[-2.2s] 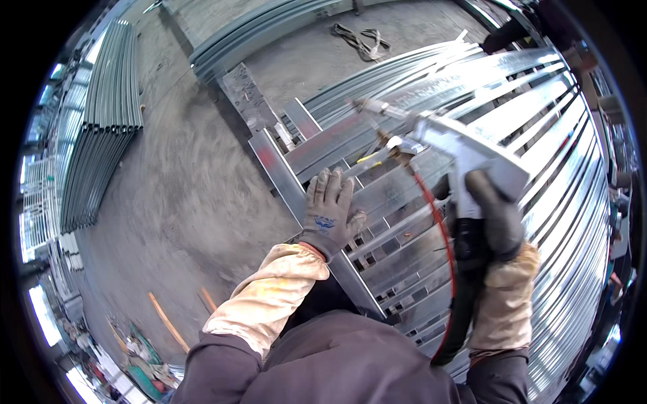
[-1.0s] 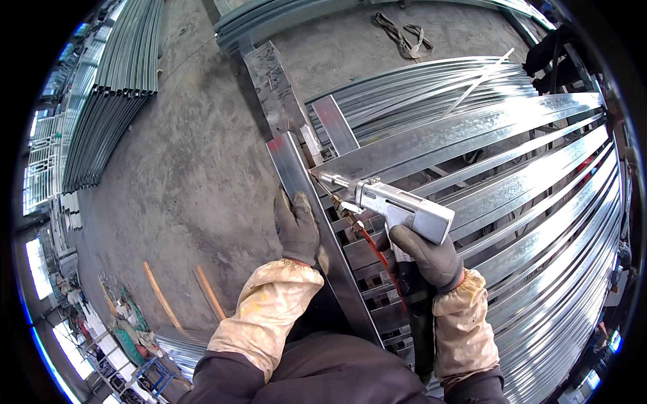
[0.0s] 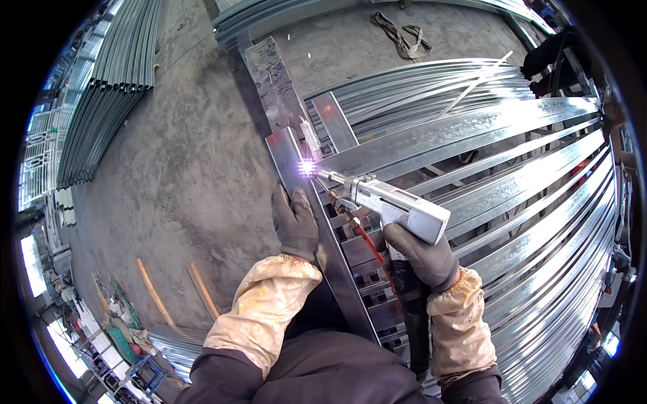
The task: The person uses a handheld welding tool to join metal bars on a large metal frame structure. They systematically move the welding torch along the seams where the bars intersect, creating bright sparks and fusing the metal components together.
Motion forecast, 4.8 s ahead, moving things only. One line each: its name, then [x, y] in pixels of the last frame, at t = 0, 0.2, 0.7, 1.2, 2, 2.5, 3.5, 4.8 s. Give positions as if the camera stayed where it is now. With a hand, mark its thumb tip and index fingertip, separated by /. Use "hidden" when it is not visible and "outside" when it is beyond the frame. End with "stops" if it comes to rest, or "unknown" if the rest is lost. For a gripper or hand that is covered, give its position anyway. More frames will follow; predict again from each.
silver handheld welding gun with hose: [399, 207] [400, 207] [400, 208] [401, 210] [401, 216] [402, 219] [403, 228] [405, 238]
right hand: [387, 230]/[381, 218] [387, 230]/[382, 211] [386, 231]/[382, 222] [387, 235]/[383, 231] [386, 243]/[383, 235] [387, 247]/[383, 232] [388, 256]/[385, 246] [390, 264]/[386, 250]

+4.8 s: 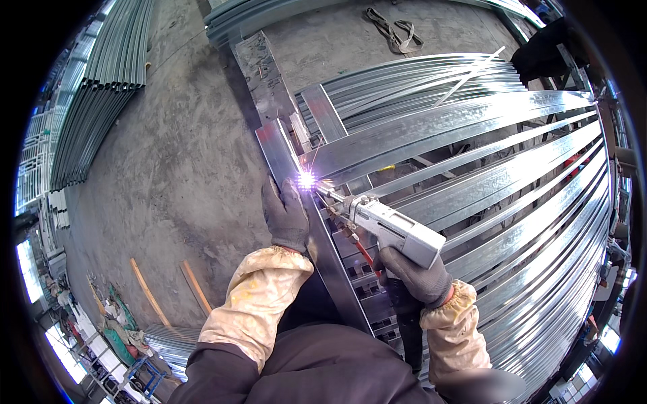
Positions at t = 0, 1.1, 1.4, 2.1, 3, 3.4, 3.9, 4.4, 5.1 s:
silver handheld welding gun with hose: [396, 228] [398, 237] [398, 240] [400, 247] [439, 258] [522, 345] hidden hidden [357, 66]
left hand: [285, 180]/[280, 172] [286, 181]/[283, 175] [286, 181]/[284, 177] [287, 180]/[284, 175] [290, 179]/[280, 167] [290, 171]/[273, 164] [315, 217]/[286, 175] unknown
right hand: [382, 254]/[378, 241] [385, 262]/[379, 252] [384, 266]/[379, 252] [386, 273]/[383, 258] [422, 284]/[418, 267] [505, 370]/[500, 349] unknown

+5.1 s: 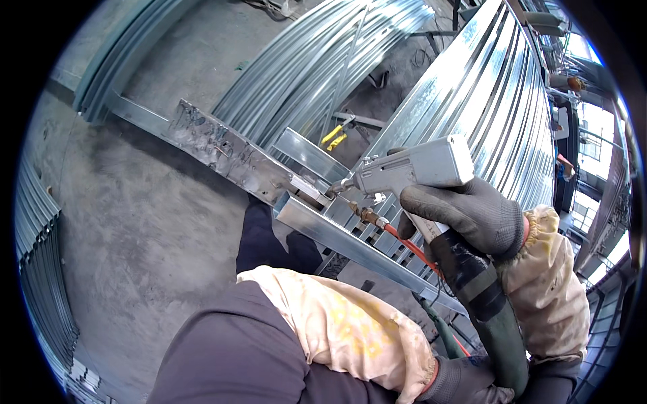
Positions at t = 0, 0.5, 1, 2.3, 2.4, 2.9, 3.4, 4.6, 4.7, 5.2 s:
silver handheld welding gun with hose: [417, 174] [379, 162] [372, 158] [377, 166] [378, 167] [380, 168] [390, 164] [440, 245] [437, 243] [434, 224]
left hand: [506, 389]/[503, 382] [507, 392]/[504, 388] [515, 394]/[513, 389] [511, 398]/[515, 387] [511, 398]/[514, 387] [509, 401]/[514, 389] outside/[514, 392] [455, 369]/[442, 364] [457, 362]/[445, 355] [475, 324]/[467, 325]
right hand: [409, 214]/[386, 197] [367, 182]/[359, 198] [360, 173]/[357, 193] [378, 194]/[360, 195] [378, 194]/[360, 195] [374, 190]/[363, 202] [384, 185]/[367, 189] [449, 246]/[429, 254] [444, 245]/[424, 253] [439, 233]/[415, 237]

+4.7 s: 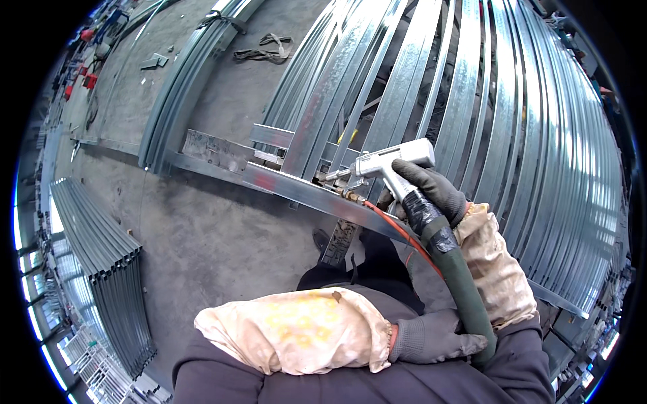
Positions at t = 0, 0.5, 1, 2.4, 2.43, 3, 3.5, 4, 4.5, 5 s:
silver handheld welding gun with hose: [392, 162] [379, 143] [374, 144] [373, 149] [372, 149] [384, 139] [610, 128] [504, 114] [427, 120] [388, 142]
left hand: [483, 343]/[473, 335] [510, 275]/[500, 280] [501, 278]/[492, 280] [503, 284]/[492, 287] [504, 283]/[492, 287] [507, 293]/[493, 298] [513, 362]/[524, 327] [319, 209]/[307, 210] [327, 199]/[314, 214] [324, 208]/[314, 220]
right hand: [399, 159]/[385, 180] [380, 146]/[367, 166] [376, 146]/[364, 166] [374, 158]/[357, 163] [374, 159]/[357, 162] [385, 145]/[372, 160] [630, 177]/[592, 157] unknown

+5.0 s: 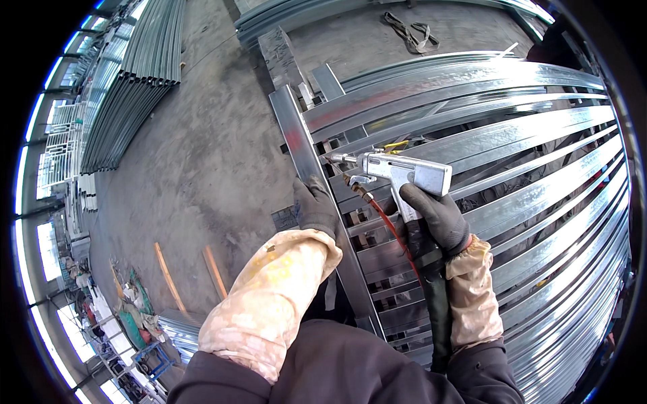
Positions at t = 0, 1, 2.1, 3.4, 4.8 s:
silver handheld welding gun with hose: [406, 175] [403, 174] [403, 178] [431, 207] [411, 214]
right hand: [405, 187]/[396, 190] [404, 186]/[396, 192] [403, 190]/[393, 201] [430, 223]/[419, 222] [406, 233]/[396, 222]

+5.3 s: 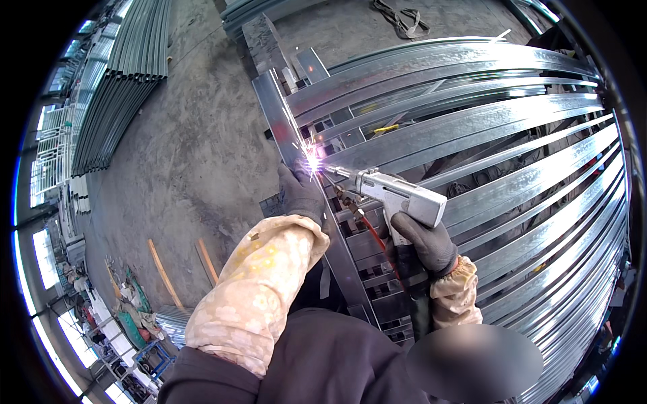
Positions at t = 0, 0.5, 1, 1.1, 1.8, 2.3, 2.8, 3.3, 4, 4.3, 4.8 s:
silver handheld welding gun with hose: [401, 197] [401, 200] [401, 204] [402, 205] [403, 213] [405, 219] [407, 224] [408, 229] [410, 237] [412, 242] [421, 226]
right hand: [393, 216]/[384, 210] [395, 220]/[384, 215] [396, 224]/[386, 205] [395, 226]/[386, 205] [397, 232]/[388, 216] [399, 239]/[388, 227] [400, 244]/[390, 229] [402, 251]/[392, 229] [403, 260]/[394, 235] [405, 263]/[395, 235] [412, 246]/[409, 213]

